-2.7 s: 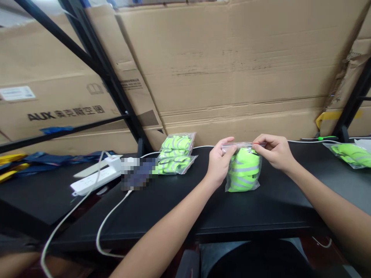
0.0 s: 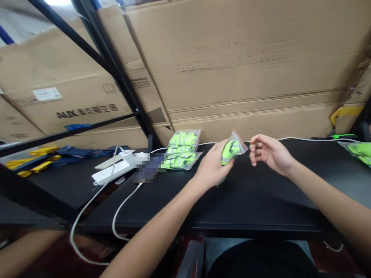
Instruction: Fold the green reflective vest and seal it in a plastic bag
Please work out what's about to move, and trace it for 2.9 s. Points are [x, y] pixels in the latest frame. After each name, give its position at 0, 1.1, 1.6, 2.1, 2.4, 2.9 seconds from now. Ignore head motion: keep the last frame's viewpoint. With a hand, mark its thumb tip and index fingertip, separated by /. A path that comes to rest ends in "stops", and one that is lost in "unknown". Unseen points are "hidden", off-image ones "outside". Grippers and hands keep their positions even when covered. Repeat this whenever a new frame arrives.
green reflective vest in clear plastic bag: [230, 151] [183, 142] stops
green reflective vest in clear plastic bag: [361, 151] [328, 143] [252, 160] [247, 160] [252, 155] [251, 151]
left hand: [231, 159]/[231, 139] [233, 178]/[239, 172] [243, 159]/[243, 166] [249, 158]/[243, 163] [248, 156]/[243, 163] [245, 161]/[244, 148]
right hand: [258, 136]/[254, 142] [318, 131]/[333, 130] [253, 160]/[246, 154] [243, 163]/[246, 163] [256, 144]/[260, 146] [267, 131]/[271, 137]

